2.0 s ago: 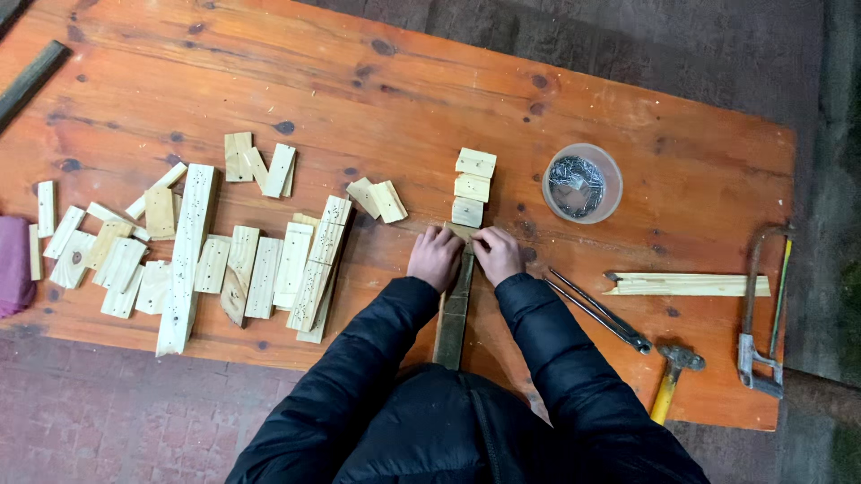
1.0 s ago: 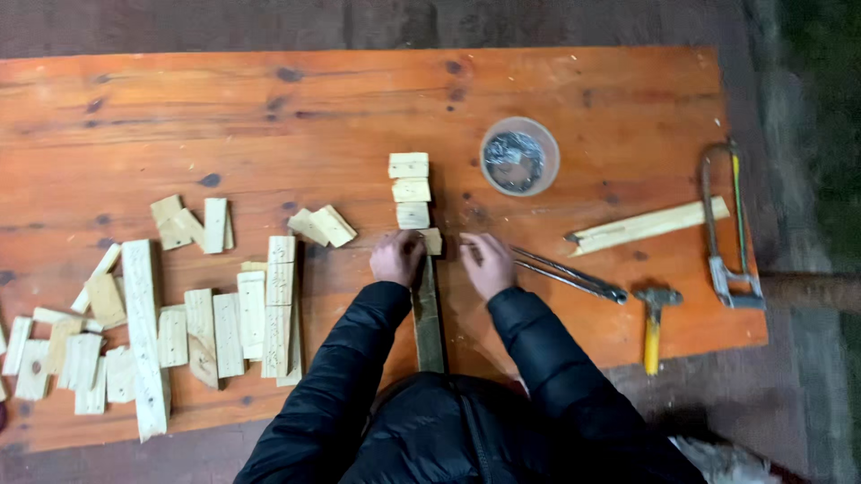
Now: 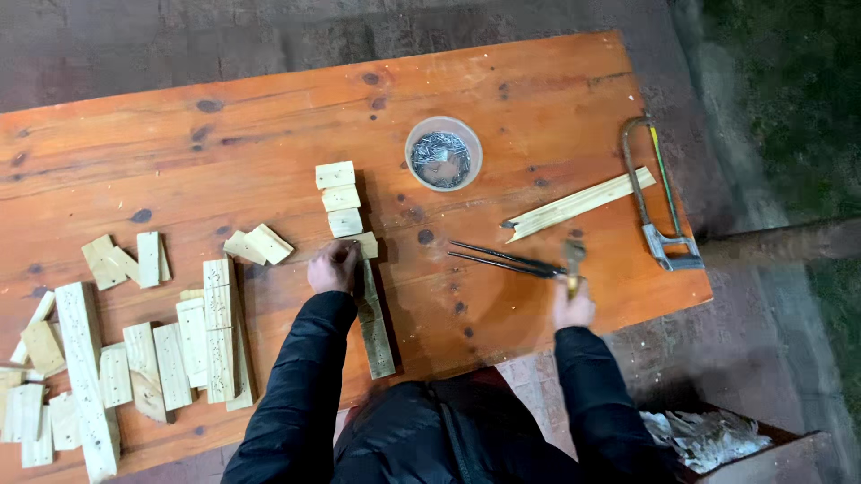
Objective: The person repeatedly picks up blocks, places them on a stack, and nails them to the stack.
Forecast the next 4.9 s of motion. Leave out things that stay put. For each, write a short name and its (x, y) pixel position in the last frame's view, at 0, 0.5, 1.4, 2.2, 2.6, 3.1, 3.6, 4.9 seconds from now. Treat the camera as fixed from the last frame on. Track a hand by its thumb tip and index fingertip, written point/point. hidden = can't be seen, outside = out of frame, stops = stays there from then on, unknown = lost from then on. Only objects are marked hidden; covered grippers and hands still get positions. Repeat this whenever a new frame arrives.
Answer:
hammer with yellow handle: (573, 269) (363, 249) (365, 254) (365, 252) (364, 263) (438, 259) (593, 310) (600, 288)
left hand: (356, 248)/(352, 248) (354, 251)/(350, 245) (350, 251)/(349, 248) (340, 255)/(332, 266) (343, 256)/(336, 268) (345, 255)/(335, 267) (325, 263)/(327, 272) (272, 247)/(281, 226)
right hand: (557, 281)/(572, 283) (371, 267)/(387, 255) (368, 266)/(385, 264) (368, 268)/(384, 265) (361, 277)/(377, 269) (440, 277)/(451, 274) (581, 323)/(593, 331) (595, 324)/(613, 326)

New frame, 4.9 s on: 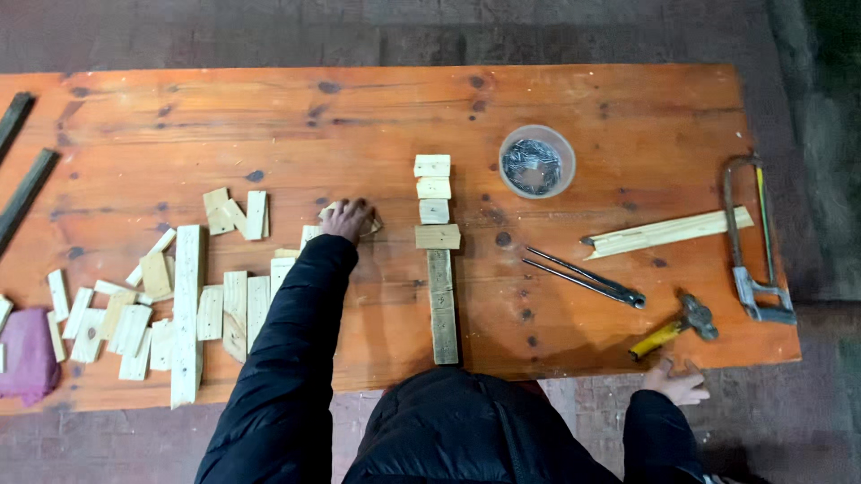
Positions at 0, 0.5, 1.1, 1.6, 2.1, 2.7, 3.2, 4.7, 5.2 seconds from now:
small pale wooden block: (369, 222) (377, 224) (437, 295) (439, 273) (437, 262) stops
small metal nail: hidden hidden hidden hidden hidden hidden hidden (456, 235) (443, 259)
left hand: (360, 224)/(372, 206) (375, 232)/(371, 224) (428, 286)/(428, 286) (419, 280)/(415, 257) (419, 271)/(416, 255) (408, 276)/(408, 277) (436, 304)/(424, 307) (436, 297)/(422, 298) (441, 291)/(440, 270)
right hand: (669, 358)/(690, 363) (642, 314)/(660, 312) (460, 291)/(459, 285) (464, 272)/(461, 265) (456, 261)/(462, 252) (486, 237)/(487, 236) (526, 174)/(527, 170) (460, 237)/(460, 227) (446, 257)/(445, 253)

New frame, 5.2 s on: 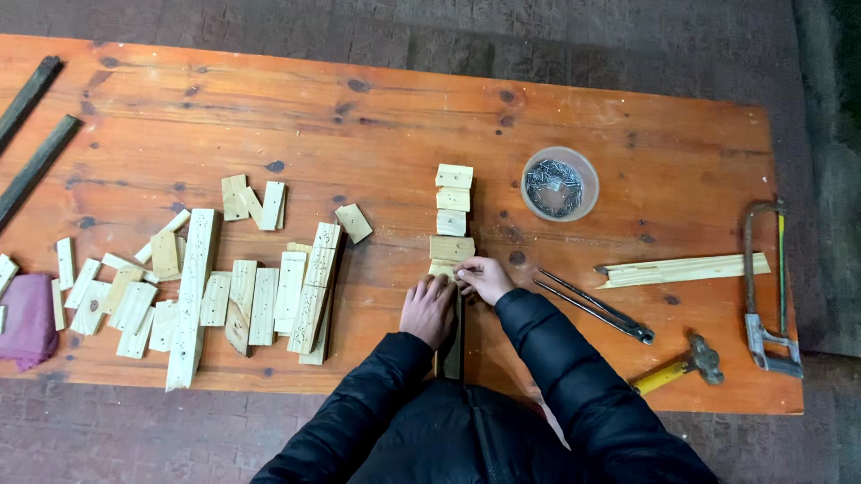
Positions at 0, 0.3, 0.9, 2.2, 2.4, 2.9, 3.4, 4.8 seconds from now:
hammer with yellow handle: (683, 366) (683, 366) (683, 366) (690, 370) (695, 373) (624, 310) (497, 284) (531, 312)
left hand: (453, 306)/(454, 284) (449, 309)/(452, 287) (447, 288)/(448, 281) (456, 271)/(453, 269) (455, 275)/(454, 269) (455, 282)/(450, 265) (443, 285)/(446, 265) (443, 283)/(447, 264)
right hand: (459, 271)/(458, 266) (459, 272)/(458, 268) (454, 272)/(454, 268) (665, 376)/(687, 389) (681, 386)/(688, 400) (613, 326)/(605, 336) (505, 300)/(500, 320) (533, 328)/(530, 336)

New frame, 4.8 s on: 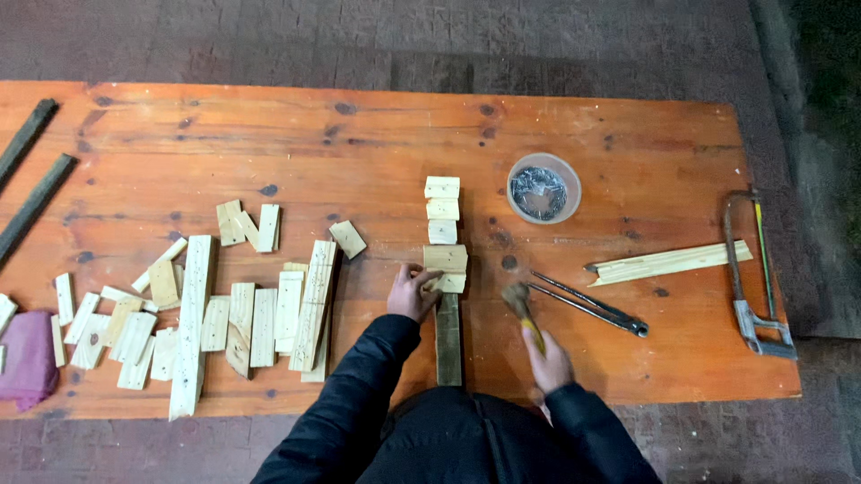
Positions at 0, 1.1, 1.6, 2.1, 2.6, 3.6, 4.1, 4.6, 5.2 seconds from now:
hammer with yellow handle: (525, 315) (606, 354) (656, 371) (649, 367) stops
small tan wooden block: (347, 239) (347, 239) (347, 239) (347, 239) (347, 237) (396, 298) (456, 330) (443, 314) (445, 304)
left hand: (438, 294)/(440, 275) (421, 325)/(421, 298) (407, 327)/(407, 308) (410, 332)/(411, 316) (384, 271)/(363, 244) (397, 317)/(384, 292) (441, 349)/(449, 317) (424, 315)/(420, 297) (425, 307)/(423, 296)
right hand: (528, 330)/(527, 339) (584, 365)/(591, 378) (633, 374)/(629, 383) (620, 357)/(625, 368) (627, 363)/(631, 374) (550, 334)/(558, 345) (466, 323)/(466, 318) (463, 310)/(468, 303) (462, 301)/(467, 293)

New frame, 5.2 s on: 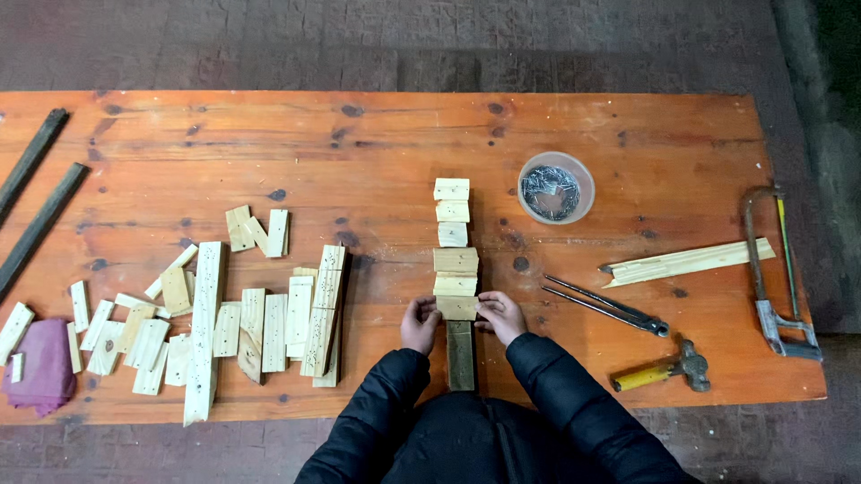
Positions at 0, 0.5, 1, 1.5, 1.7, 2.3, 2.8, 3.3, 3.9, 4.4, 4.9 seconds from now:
small metal nail: hidden hidden hidden hidden hidden (476, 276) (457, 303) (457, 304) (455, 306) (456, 306) hidden
left hand: (437, 310)/(435, 299) (424, 343)/(412, 326) (426, 346)/(414, 327) (428, 343)/(415, 329) (428, 343)/(415, 329) (423, 328)/(415, 323) (448, 313)/(450, 305) (450, 317)/(450, 308) (450, 317)/(450, 306) (456, 315)/(456, 311) (459, 315)/(458, 312)
right hand: (475, 304)/(480, 296) (518, 250)/(524, 246) (543, 200)/(543, 198) (548, 201)/(547, 202) (545, 203)/(544, 210) (481, 279)/(479, 273) (464, 309)/(463, 301) (462, 309)/(459, 303) (461, 312)/(458, 304) (463, 316)/(464, 308) (570, 301)/(572, 302)

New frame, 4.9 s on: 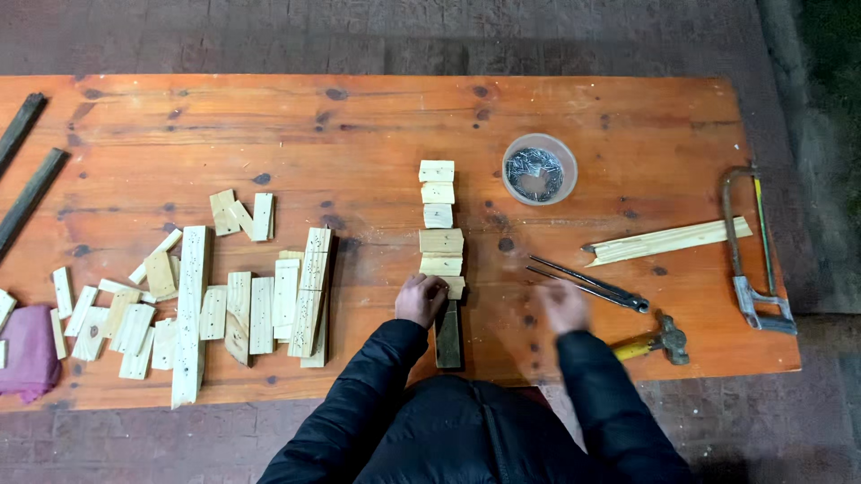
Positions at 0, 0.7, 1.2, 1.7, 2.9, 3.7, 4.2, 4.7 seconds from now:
hammer with yellow handle: (652, 344) (662, 354) (601, 311) (513, 297) (463, 302) (498, 291) (469, 297) (492, 294)
left hand: (445, 292)/(444, 289) (444, 290)/(444, 287) (440, 290)/(437, 287) (430, 287)/(424, 290) stops
right hand: (553, 278)/(556, 278) (644, 351)/(651, 363) (573, 323)/(587, 325) (513, 302)/(507, 316) (464, 315)/(475, 321) (493, 304)/(500, 306) (469, 306)/(475, 317) (485, 308)/(494, 307)

